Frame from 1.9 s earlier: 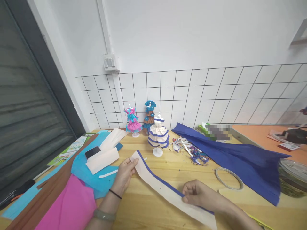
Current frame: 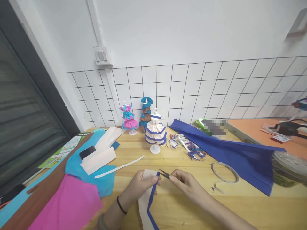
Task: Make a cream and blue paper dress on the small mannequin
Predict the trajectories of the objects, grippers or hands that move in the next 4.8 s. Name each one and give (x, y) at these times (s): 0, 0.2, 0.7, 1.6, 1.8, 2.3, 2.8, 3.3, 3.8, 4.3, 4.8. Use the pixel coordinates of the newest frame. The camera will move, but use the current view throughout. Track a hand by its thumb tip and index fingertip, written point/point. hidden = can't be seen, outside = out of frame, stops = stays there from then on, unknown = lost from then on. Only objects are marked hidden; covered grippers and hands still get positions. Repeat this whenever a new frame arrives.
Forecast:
cream paper strip with blue trim: (145, 214) (145, 213) (147, 211) (155, 203) (161, 196) (160, 183) (163, 173) (159, 162) (158, 157) (155, 150) (156, 140)
yellow and black thread snips: (169, 177) (171, 175) (176, 175) (184, 179) stops
left hand: (160, 177)/(160, 182) (161, 177)/(160, 187) (156, 175)/(157, 170) (161, 187)/(166, 180) (163, 191)/(169, 181) (160, 193)/(166, 179) (153, 191)/(156, 187) (143, 173)/(142, 174) (137, 166)/(137, 164) (129, 157)/(127, 156) (121, 142)/(121, 140)
right hand: (168, 176)/(173, 185) (172, 175)/(175, 184) (175, 176)/(177, 175) (167, 154)/(169, 159) (177, 146)/(177, 150) (185, 139)/(183, 142) (189, 136)/(188, 139) (187, 138)/(187, 143) (186, 143)/(189, 147) (189, 138)/(188, 141) (194, 132)/(192, 135)

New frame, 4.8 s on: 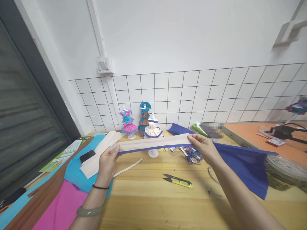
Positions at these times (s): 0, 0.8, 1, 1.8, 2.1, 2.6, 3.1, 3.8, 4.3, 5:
cream paper strip with blue trim: (153, 144) (161, 152) (158, 160) (163, 167) (167, 163) (164, 158) (172, 169) (173, 179) (163, 177) (159, 174)
left hand: (120, 146)/(120, 144) (142, 141)/(140, 143) (150, 148)/(149, 151) (136, 134)/(134, 124) (158, 146)/(159, 146) (149, 140)/(149, 141) (169, 158)/(170, 159) (176, 172)/(178, 173) (172, 171)/(170, 172) (143, 176)/(146, 170)
right hand: (189, 136)/(188, 139) (188, 151)/(192, 155) (177, 152)/(172, 150) (164, 179)/(168, 173) (164, 167)/(168, 164) (168, 164)/(172, 164) (175, 166)/(175, 172) (178, 143)/(175, 142) (185, 139)/(185, 138) (185, 164)/(182, 160)

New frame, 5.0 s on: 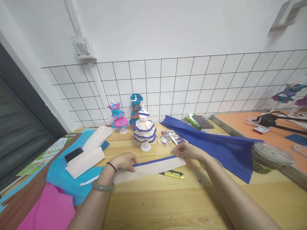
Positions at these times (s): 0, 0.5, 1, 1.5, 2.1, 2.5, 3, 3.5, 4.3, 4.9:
cream paper strip with blue trim: (151, 168) (149, 167) (149, 169) (149, 169) (149, 171) (149, 172) (148, 171) (148, 167) (142, 157) (139, 158)
yellow and black thread snips: (173, 174) (173, 174) (173, 174) (173, 174) (173, 174) (173, 174) (173, 174) (173, 174) (167, 173) (170, 161)
left hand: (134, 172)/(137, 166) (141, 166)/(141, 160) (158, 158)/(161, 160) (159, 160)/(159, 156) (160, 161)/(159, 163) (159, 162)/(157, 164) (160, 160)/(158, 161) (158, 157)/(156, 159) (149, 149)/(149, 142) (144, 141)/(142, 139)
right hand: (177, 157)/(174, 153) (171, 158)/(168, 153) (170, 150)/(167, 146) (167, 152)/(164, 145) (166, 155)/(165, 153) (165, 157)/(164, 153) (166, 155)/(162, 147) (169, 138)/(165, 137) (169, 178)/(165, 173) (163, 154)/(167, 160)

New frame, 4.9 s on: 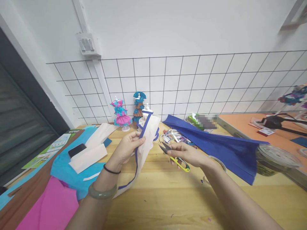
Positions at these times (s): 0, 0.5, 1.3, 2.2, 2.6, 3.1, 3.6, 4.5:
cream paper strip with blue trim: (142, 155) (144, 161) (147, 165) stops
yellow and black thread snips: (176, 158) (171, 149) (170, 150) (169, 150) (169, 151) (168, 151) (168, 151) hidden
left hand: (148, 139)/(146, 137) (153, 143)/(150, 135) (158, 147)/(155, 140) (159, 148)/(156, 142) (160, 149)/(157, 141) (159, 148)/(157, 142) (159, 149)/(158, 142) (157, 147)/(155, 140)
right hand: (167, 153)/(170, 158) (171, 144)/(179, 156) (168, 147)/(167, 158) (167, 148)/(171, 158) (167, 148)/(169, 158) (166, 148)/(169, 158) (166, 148)/(173, 159) unknown

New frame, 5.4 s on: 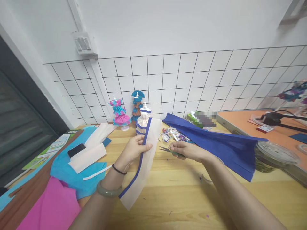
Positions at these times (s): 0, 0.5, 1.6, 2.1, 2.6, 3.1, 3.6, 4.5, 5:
cream paper strip with blue trim: (145, 165) (145, 165) (146, 164) (146, 164) (146, 166) (153, 168) (165, 158) (169, 157) (163, 164)
yellow and black thread snips: (172, 152) (170, 156) (177, 168) (177, 170) (177, 176) stops
left hand: (155, 146)/(153, 139) (155, 144)/(153, 139) (154, 142)/(154, 142) (154, 142)/(154, 143) (155, 142)/(154, 143) (165, 153)/(164, 152) (169, 164)/(168, 160) (166, 172)/(168, 167) (168, 158)/(166, 160)
right hand: (169, 149)/(171, 154) (169, 156)/(172, 161) (167, 167)/(177, 172) (167, 169)/(175, 170) (168, 171)/(175, 172) (165, 143)/(163, 144) (179, 131)/(178, 131) (184, 128)/(185, 129) (177, 132)/(176, 133)

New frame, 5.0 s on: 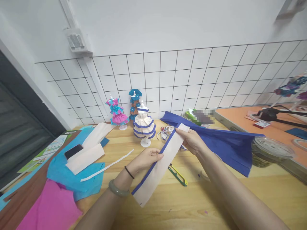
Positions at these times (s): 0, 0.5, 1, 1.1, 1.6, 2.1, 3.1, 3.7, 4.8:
cream paper strip with blue trim: (162, 163) (151, 168) (153, 174) (154, 175) (155, 178) (153, 178) (158, 184) (165, 191) (175, 173)
yellow and black thread snips: (177, 174) (176, 174) (170, 166) (174, 171) (184, 174) (178, 176) (182, 178) hidden (193, 181)
left hand: (166, 156)/(165, 159) (160, 151)/(156, 154) (161, 156)/(159, 157) (162, 158)/(159, 159) (163, 165)/(160, 163) (160, 166)/(160, 159) (166, 172)/(166, 170) (173, 184)/(172, 189) (163, 167)/(166, 172)
right hand: (175, 130)/(175, 131) (165, 167)/(164, 161) (179, 171)/(174, 172) (182, 173)/(178, 176) (175, 165)/(177, 174) (173, 169)/(171, 177) (179, 169)/(177, 173) (174, 179)/(169, 172) (189, 163)/(184, 164)

